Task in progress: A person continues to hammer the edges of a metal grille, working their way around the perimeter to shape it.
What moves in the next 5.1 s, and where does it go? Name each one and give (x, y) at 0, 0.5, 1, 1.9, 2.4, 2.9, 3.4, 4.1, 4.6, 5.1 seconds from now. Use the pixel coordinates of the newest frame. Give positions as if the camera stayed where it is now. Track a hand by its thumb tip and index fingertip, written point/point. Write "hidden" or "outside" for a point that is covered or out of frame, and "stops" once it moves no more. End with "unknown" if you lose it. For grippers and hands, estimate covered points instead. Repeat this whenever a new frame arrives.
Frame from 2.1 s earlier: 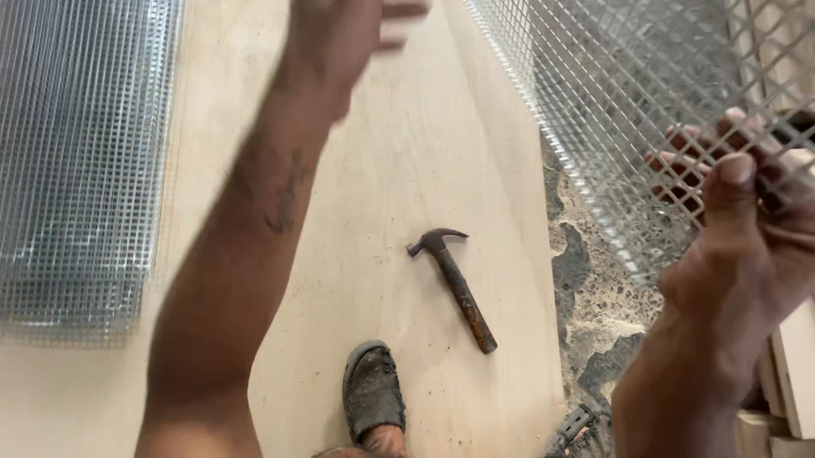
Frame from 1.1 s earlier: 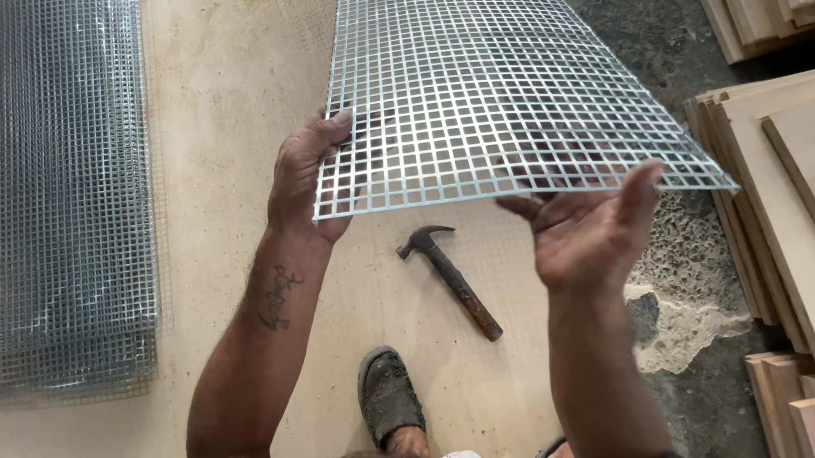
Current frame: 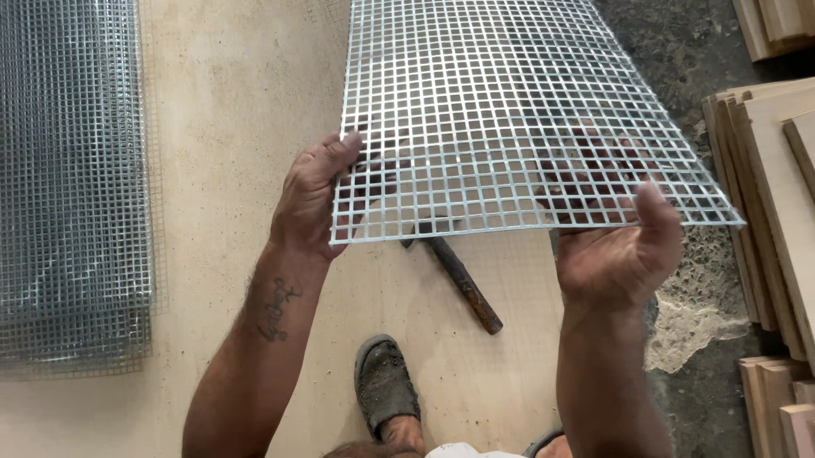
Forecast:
claw hammer: (455, 271) (455, 271) (455, 271) (455, 271) (446, 266) (479, 214) (492, 219) (488, 254) (487, 241) (473, 239)
metal grille sheet: (497, 95) (469, 113) (438, 134) (426, 58) (413, 70) (380, 169) (412, 192) (434, 207) (444, 210) (444, 206)
left hand: (356, 147)/(374, 141) (357, 200)/(365, 190) (355, 207)/(337, 183) (377, 235)/(350, 224) (310, 168)/(304, 148) (416, 257)/(420, 262) (360, 211)/(323, 193) (388, 213)/(362, 211) (395, 210)/(379, 214) (396, 211)/(381, 217)
right hand: (626, 208)/(639, 170) (539, 254)/(564, 239) (435, 284)/(453, 228) (646, 208)/(637, 159) (477, 324)/(480, 280) (512, 265)/(513, 247) (517, 267)/(526, 268) (511, 291)/(521, 291) (507, 283)/(515, 287) (499, 279)/(512, 282)

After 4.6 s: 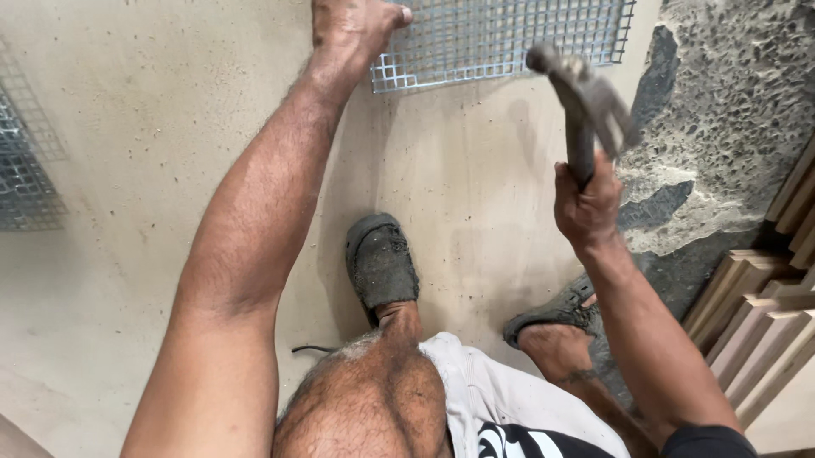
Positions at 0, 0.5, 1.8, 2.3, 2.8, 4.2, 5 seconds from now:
claw hammer: (579, 121) (546, 106) (510, 129) (546, 120) (571, 111) (555, 37) (561, 40)
metal grille sheet: (499, 33) (503, 27) (501, 30) (494, 32) (484, 23) (473, 23) (470, 21)
left hand: (417, 18)/(390, 24) (420, 21)/(394, 30) (376, 33)/(375, 40) (363, 22)/(368, 29) (352, 30)/(334, 18) (368, 18)/(345, 21) (337, 34)/(335, 19)
right hand: (565, 172)/(574, 178) (551, 160)/(567, 167) (519, 174)/(531, 150) (544, 172)/(558, 174) (572, 161)/(583, 172) (557, 101)/(568, 109) (557, 103)/(566, 109)

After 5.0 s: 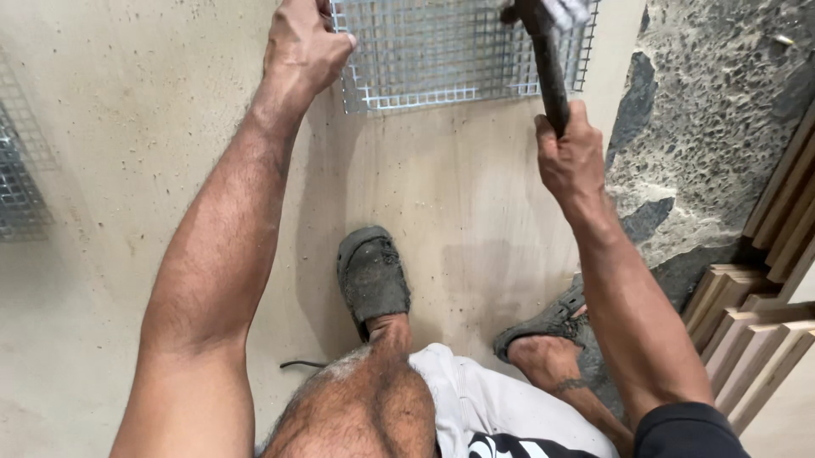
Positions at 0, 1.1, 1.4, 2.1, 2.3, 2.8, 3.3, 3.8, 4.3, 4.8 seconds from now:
claw hammer: (549, 66) (516, 65) (487, 105) (487, 108) (476, 73) (491, 12) outside (471, 14) (458, 99) (466, 149)
metal grille sheet: (463, 46) (466, 45) (472, 39) (478, 37) (475, 40) (465, 38) (462, 32) (466, 33) (479, 38) (484, 31)
left hand: (336, 55)/(334, 41) (371, 50)/(342, 41) (366, 50)/(346, 45) (335, 65)/(347, 50) (331, 70)/(340, 40) (359, 50)/(351, 37) (344, 63)/(347, 52) (343, 58)/(346, 45) (344, 56)/(347, 32) (352, 50)/(344, 41)
right hand: (545, 123)/(554, 129) (512, 133)/(517, 140) (495, 160)/(508, 160) (497, 169)/(515, 172) (493, 130)/(501, 138) (495, 58)/(507, 69) (482, 21)/(495, 20) (474, 67)/(487, 73) (477, 158)/(491, 161) (489, 193)/(504, 192)

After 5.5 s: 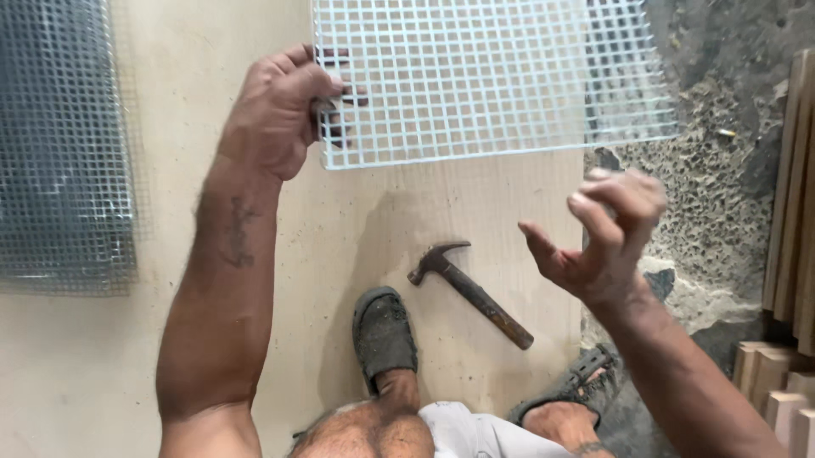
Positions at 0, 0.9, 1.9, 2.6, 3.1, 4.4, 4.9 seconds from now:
metal grille sheet: (484, 70) outside outside (323, 78) outside hidden hidden
left hand: (344, 85)/(345, 67) (420, 42)/(453, 41) (359, 168)/(389, 108) (334, 326)/(329, 319) outside unknown
right hand: (523, 234)/(573, 205) outside (507, 186)/(471, 152) (451, 133)/(449, 136) (51, 97)/(156, 79) outside outside

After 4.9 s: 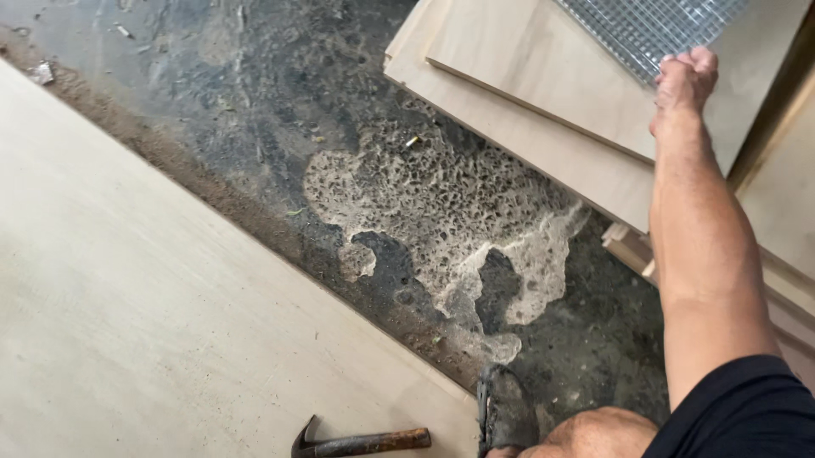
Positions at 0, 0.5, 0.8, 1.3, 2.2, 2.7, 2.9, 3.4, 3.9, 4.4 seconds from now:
metal grille sheet: (652, 25) (631, 41) (525, 10) (456, 28) (262, 221) (280, 230) (244, 260) (209, 264) (130, 271) outside
right hand: (666, 68)/(691, 49) (673, 42)/(662, 34) (586, 39)/(591, 16) (509, 146)/(514, 116) (398, 339)/(370, 310) (407, 224)/(410, 223) (371, 214)/(365, 226) (358, 165)/(363, 151) (300, 165)/(277, 142) (349, 205)/(333, 222)

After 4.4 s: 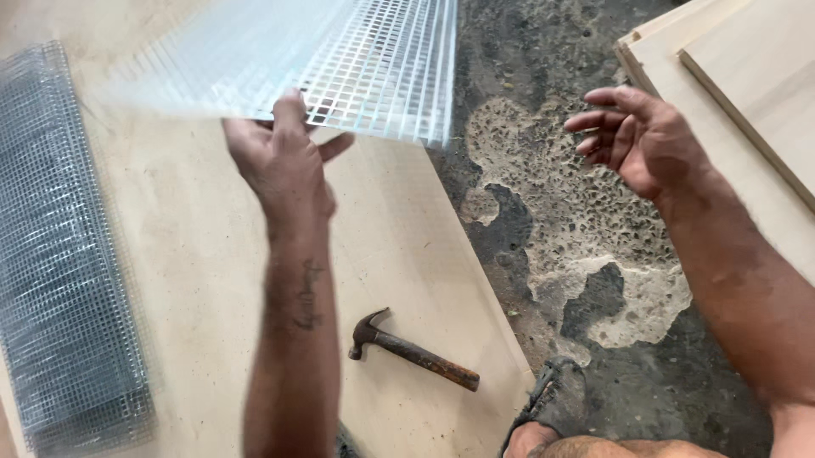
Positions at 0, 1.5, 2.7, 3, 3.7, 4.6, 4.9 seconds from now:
metal grille sheet: (325, 57) (42, 327) hidden hidden hidden (77, 269) (77, 269)
metal grille sheet: outside outside outside outside outside outside (659, 102)
left hand: (293, 99)/(269, 117) (128, 363)/(104, 351) (377, 306)/(346, 284) (374, 302)/(349, 285) (430, 251)/(401, 239) (586, 121)/(576, 123) (470, 219)/(491, 196)
right hand: (623, 95)/(591, 108) (226, 290)/(219, 215) outside outside outside outside (694, 199)/(750, 131)

